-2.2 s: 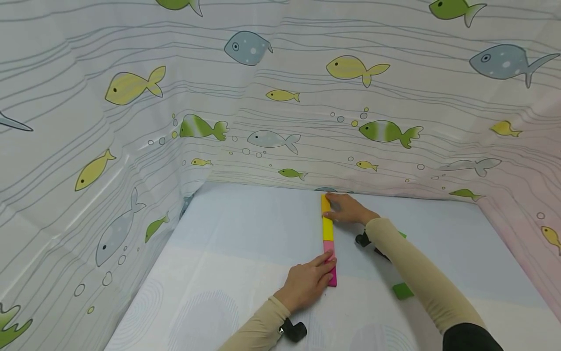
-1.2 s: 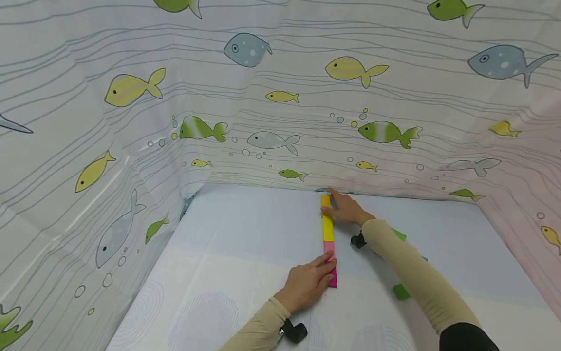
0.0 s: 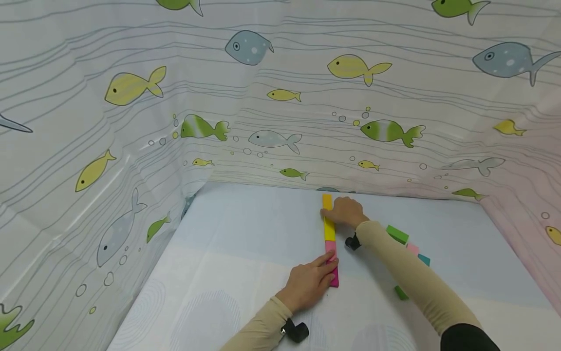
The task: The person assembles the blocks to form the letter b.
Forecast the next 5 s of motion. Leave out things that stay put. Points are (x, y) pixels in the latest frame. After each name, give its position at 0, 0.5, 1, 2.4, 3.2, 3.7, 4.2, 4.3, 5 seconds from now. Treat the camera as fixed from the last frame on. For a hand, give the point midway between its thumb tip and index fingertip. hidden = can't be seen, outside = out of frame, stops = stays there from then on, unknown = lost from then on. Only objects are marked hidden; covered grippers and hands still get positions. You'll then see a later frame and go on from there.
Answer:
purple block: hidden hidden hidden hidden (390, 252) (390, 252) (388, 251) (389, 251) (378, 243)
green block: (397, 234) (397, 234) (397, 234) (397, 234) (397, 234) (397, 234) (406, 245) (405, 245) (394, 241)
right hand: (325, 214) (326, 216) (326, 216) (344, 223) (378, 236) (390, 237) (385, 253) (385, 256) (374, 247)

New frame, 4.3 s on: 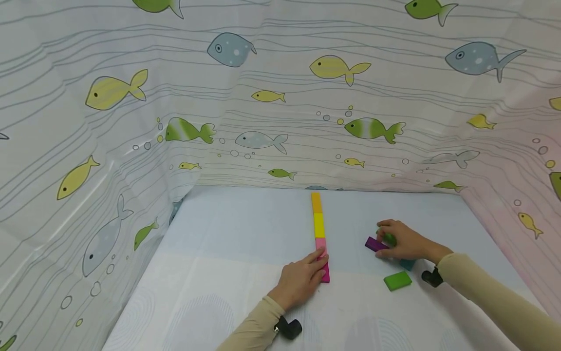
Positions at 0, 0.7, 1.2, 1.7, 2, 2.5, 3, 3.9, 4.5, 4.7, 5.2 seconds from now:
purple block: (376, 245) (365, 238) (359, 233) (352, 231) (346, 230) (340, 227) (336, 225) stops
right hand: (372, 249) (362, 241) (356, 237) (349, 235) (343, 233) (337, 231) (332, 228) stops

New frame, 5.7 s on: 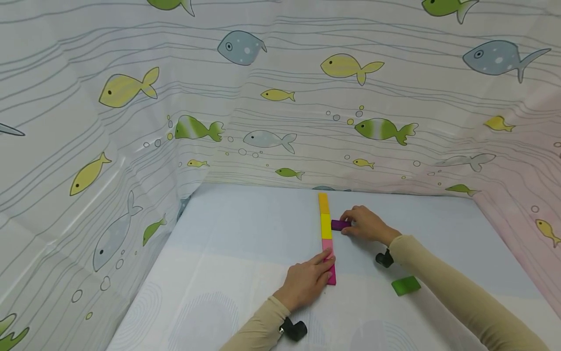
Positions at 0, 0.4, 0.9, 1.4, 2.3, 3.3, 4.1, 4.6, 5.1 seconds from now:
right hand: (337, 228) (337, 228) (337, 229) (338, 229) (337, 229) (360, 229) (391, 240) (396, 245) (397, 247)

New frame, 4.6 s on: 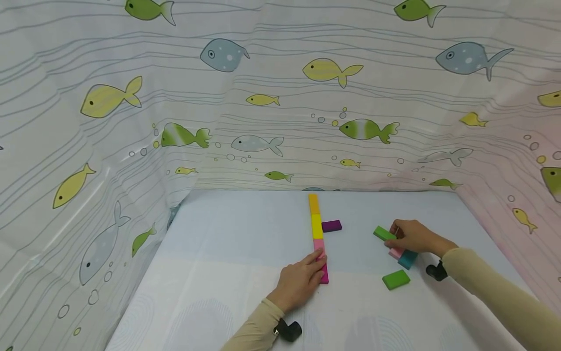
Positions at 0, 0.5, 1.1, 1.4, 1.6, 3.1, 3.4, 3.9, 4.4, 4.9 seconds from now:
green block: (384, 235) (385, 235) (379, 236) (375, 235) (371, 235) (360, 230) (356, 228) (353, 226) stops
right hand: (384, 241) (385, 243) (379, 243) (375, 242) (371, 241) (358, 236) (354, 233) (351, 231) stops

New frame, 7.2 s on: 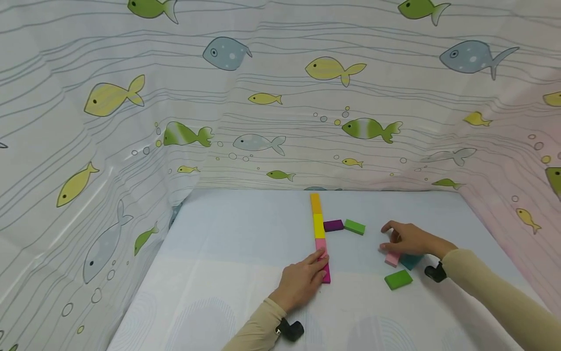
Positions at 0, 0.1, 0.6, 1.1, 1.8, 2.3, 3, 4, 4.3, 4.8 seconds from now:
light pink block: (392, 258) (392, 258) (393, 254) (393, 254) (393, 251) (391, 249) (384, 243) (373, 242) stops
right hand: (378, 242) (381, 244) (388, 252) (389, 256) (388, 256) (388, 253) (380, 246) (369, 245) stops

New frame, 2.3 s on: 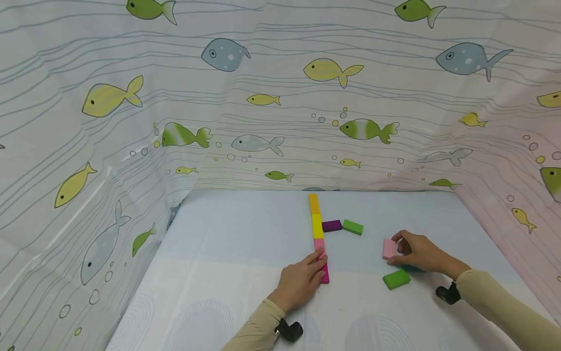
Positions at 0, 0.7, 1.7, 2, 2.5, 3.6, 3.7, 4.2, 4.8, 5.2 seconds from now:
light pink block: (389, 249) (382, 243) (371, 242) stops
right hand: (386, 253) (378, 246) (367, 245) stops

